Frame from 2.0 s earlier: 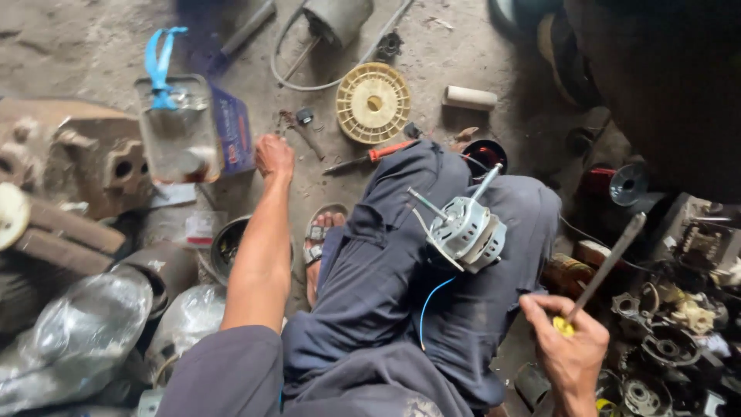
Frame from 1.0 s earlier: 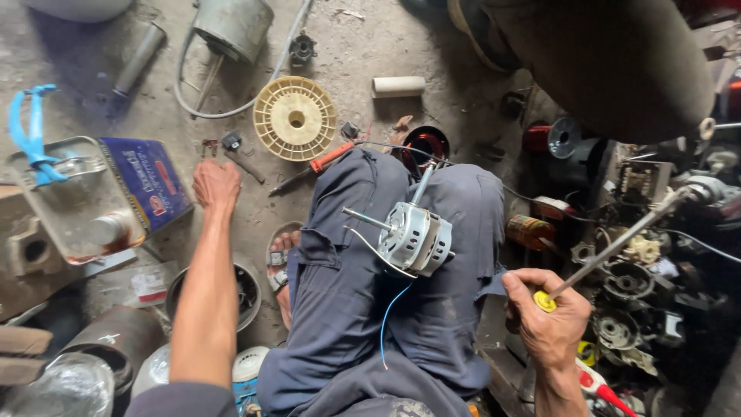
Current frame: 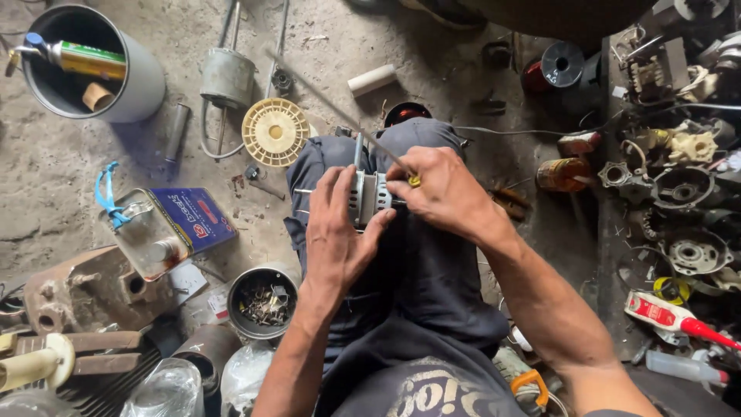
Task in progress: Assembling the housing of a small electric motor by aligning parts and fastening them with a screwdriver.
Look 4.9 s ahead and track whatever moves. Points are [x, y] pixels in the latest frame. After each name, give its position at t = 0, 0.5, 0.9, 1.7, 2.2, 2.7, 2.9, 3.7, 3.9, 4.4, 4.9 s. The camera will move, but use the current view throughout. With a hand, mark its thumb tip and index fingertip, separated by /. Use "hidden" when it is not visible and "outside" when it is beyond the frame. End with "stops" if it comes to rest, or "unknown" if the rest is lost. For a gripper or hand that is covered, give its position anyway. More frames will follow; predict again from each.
small silver electric motor: [368, 199] [358, 202] [356, 199] [354, 202] [354, 202] [354, 202] [354, 202] [348, 223] [349, 223] [353, 221] [356, 220]
long screwdriver with yellow and grey handle: [380, 148] [341, 164] [430, 141] [547, 177] [551, 194] [528, 215] [506, 222] [475, 218] [473, 221] [474, 220] [478, 214]
left hand: [393, 213]/[353, 165] [388, 219]/[343, 179] [360, 194]/[332, 179] [240, 155]/[239, 156] [241, 161]/[239, 159] [229, 164]/[232, 167] [210, 174]/[209, 171] [322, 218]/[322, 212] [323, 221]/[324, 211] [327, 221]/[329, 207] [327, 220]/[331, 209]
right hand: [395, 186]/[394, 183] [375, 192]/[382, 196] [436, 202]/[427, 164] [554, 232]/[571, 206] [557, 244]/[575, 216] [550, 251]/[551, 227] [531, 249]/[534, 218] [522, 233]/[515, 210] [520, 234]/[513, 213] [516, 241]/[519, 210] [512, 229]/[524, 200]

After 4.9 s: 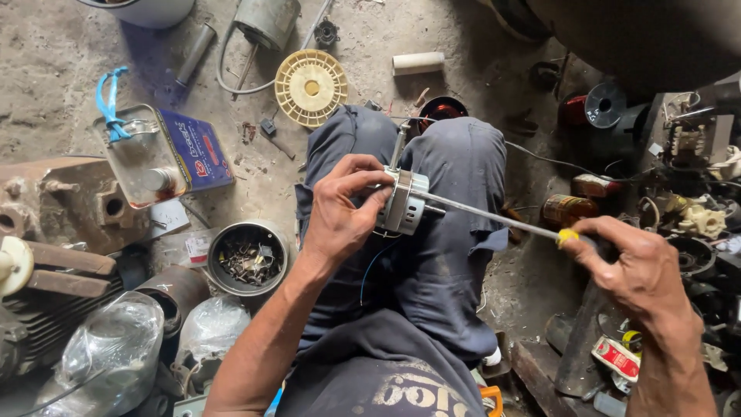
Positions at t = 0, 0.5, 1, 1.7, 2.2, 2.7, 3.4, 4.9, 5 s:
right hand: [561, 250]/[580, 225] [562, 259]/[588, 220] [562, 255]/[585, 221] [556, 251]/[584, 222] [552, 263]/[580, 218] [555, 266]/[576, 223] [565, 259]/[599, 214] [559, 263]/[588, 223] [563, 249]/[583, 237]

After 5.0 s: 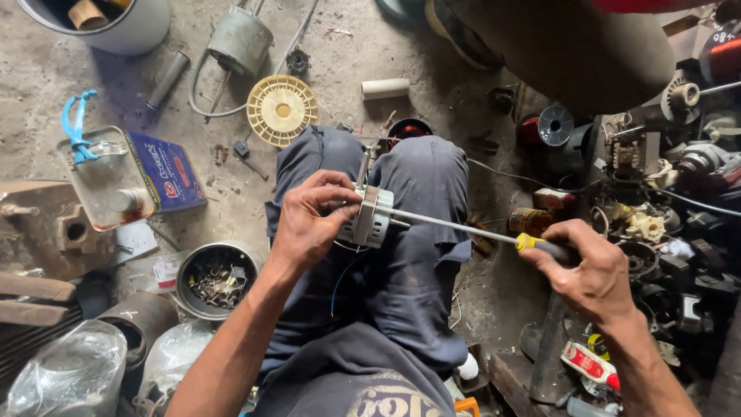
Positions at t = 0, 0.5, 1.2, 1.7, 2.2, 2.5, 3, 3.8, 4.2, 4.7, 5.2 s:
small silver electric motor: [365, 217] [365, 219] [363, 217] [358, 212] [348, 214] [344, 216] [346, 211] [342, 216] [342, 214] [349, 210] [365, 209]
long screwdriver with yellow and grey handle: [486, 234] [488, 241] [478, 280] [469, 274] [470, 256] [469, 266] [466, 259] [467, 261] [462, 267] [498, 235] [526, 213]
left hand: [357, 212]/[364, 202] [356, 215]/[365, 205] [358, 182]/[344, 205] [353, 178]/[336, 199] [340, 142]/[343, 163] [389, 146]/[375, 175] [379, 133]/[356, 179] [372, 138]/[352, 173] [366, 131]/[348, 174] [366, 139]/[351, 145] [361, 242]/[355, 182]
right hand: [526, 261]/[543, 249] [516, 270]/[534, 253] [545, 327]/[527, 314] [517, 321]/[506, 288] [531, 312]/[530, 277] [527, 311]/[512, 296] [519, 303]/[512, 273] [532, 299]/[504, 287] [518, 313]/[503, 285] [569, 283]/[550, 258] [399, 221]/[428, 214]

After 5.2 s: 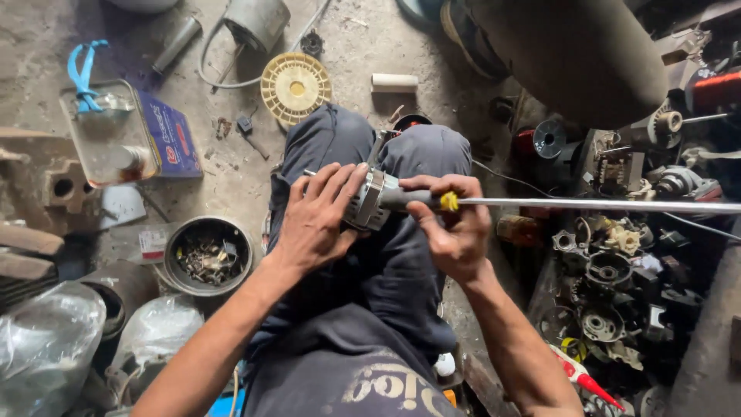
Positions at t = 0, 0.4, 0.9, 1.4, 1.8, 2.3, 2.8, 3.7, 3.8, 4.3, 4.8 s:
small silver electric motor: [368, 198] [377, 191] [383, 170] [381, 166] [381, 166] [381, 166] [381, 166] [381, 166] [381, 166] [375, 164] [373, 188]
long screwdriver with yellow and grey handle: [533, 203] [530, 173] [506, 167] [476, 162] [479, 276] [490, 282] [485, 253] [420, 176] [434, 174] [428, 128] [406, 179]
thin metal bolt: hidden hidden hidden hidden hidden hidden hidden [389, 199] [394, 195] [394, 158] hidden
left hand: [361, 231]/[365, 168] [385, 206]/[378, 147] [405, 128]/[370, 148] [228, 151]/[231, 152] [215, 150]/[218, 148] [221, 146]/[220, 142] [264, 180]/[263, 174] [362, 194]/[353, 166] [367, 186]/[358, 158] [402, 193]/[362, 131] [390, 207]/[367, 151]
right hand: [410, 204]/[439, 199] [460, 220]/[467, 216] [461, 205]/[459, 200] [437, 201]/[447, 184] [436, 278]/[449, 262] [443, 280]/[464, 260] [441, 251]/[432, 245] [395, 209]/[396, 200] [402, 204]/[403, 195] [402, 167]/[400, 158] [394, 206]/[394, 186]

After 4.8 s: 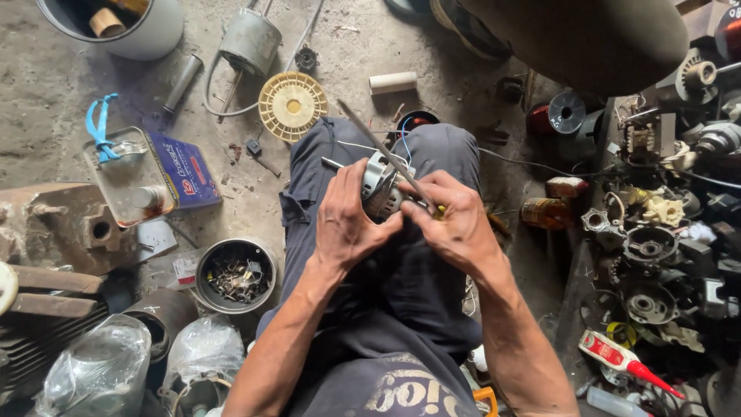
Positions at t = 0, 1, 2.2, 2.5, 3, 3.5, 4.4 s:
long screwdriver with yellow and grey handle: [411, 181] [497, 244] [488, 244] [501, 238] [498, 237] [540, 261] [491, 242]
left hand: [401, 208]/[369, 157] [395, 189]/[369, 156] [399, 201]/[377, 159] [393, 206]/[367, 160] [242, 194]/[238, 185] [229, 172]/[231, 169] [295, 155]/[297, 148]
right hand: [402, 209]/[400, 189] [529, 278]/[540, 258] [514, 274]/[524, 257] [532, 265]/[545, 244] [528, 269]/[540, 243] [558, 287]/[570, 274] [513, 271]/[521, 252]

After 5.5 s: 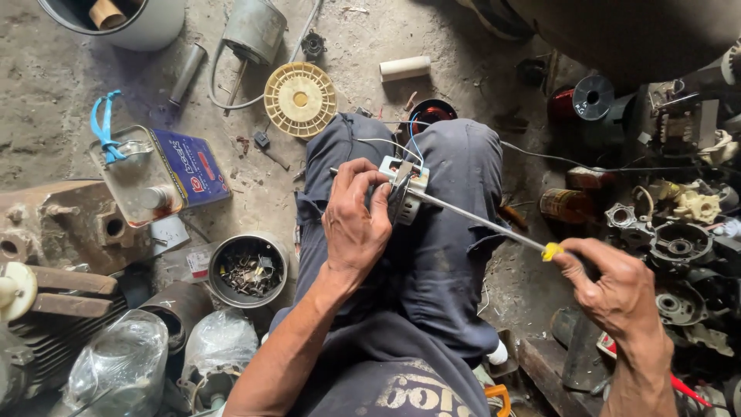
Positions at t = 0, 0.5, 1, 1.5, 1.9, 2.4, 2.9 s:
long screwdriver with yellow and grey handle: [515, 236] [521, 231] [519, 226] [512, 223] [517, 224] [516, 220] [511, 220]
right hand: [550, 265]/[562, 244] [548, 264]/[567, 244] [546, 260]/[573, 232] [542, 259]/[567, 228] [545, 252]/[575, 220] [543, 246]/[566, 226] [537, 248]/[552, 234]

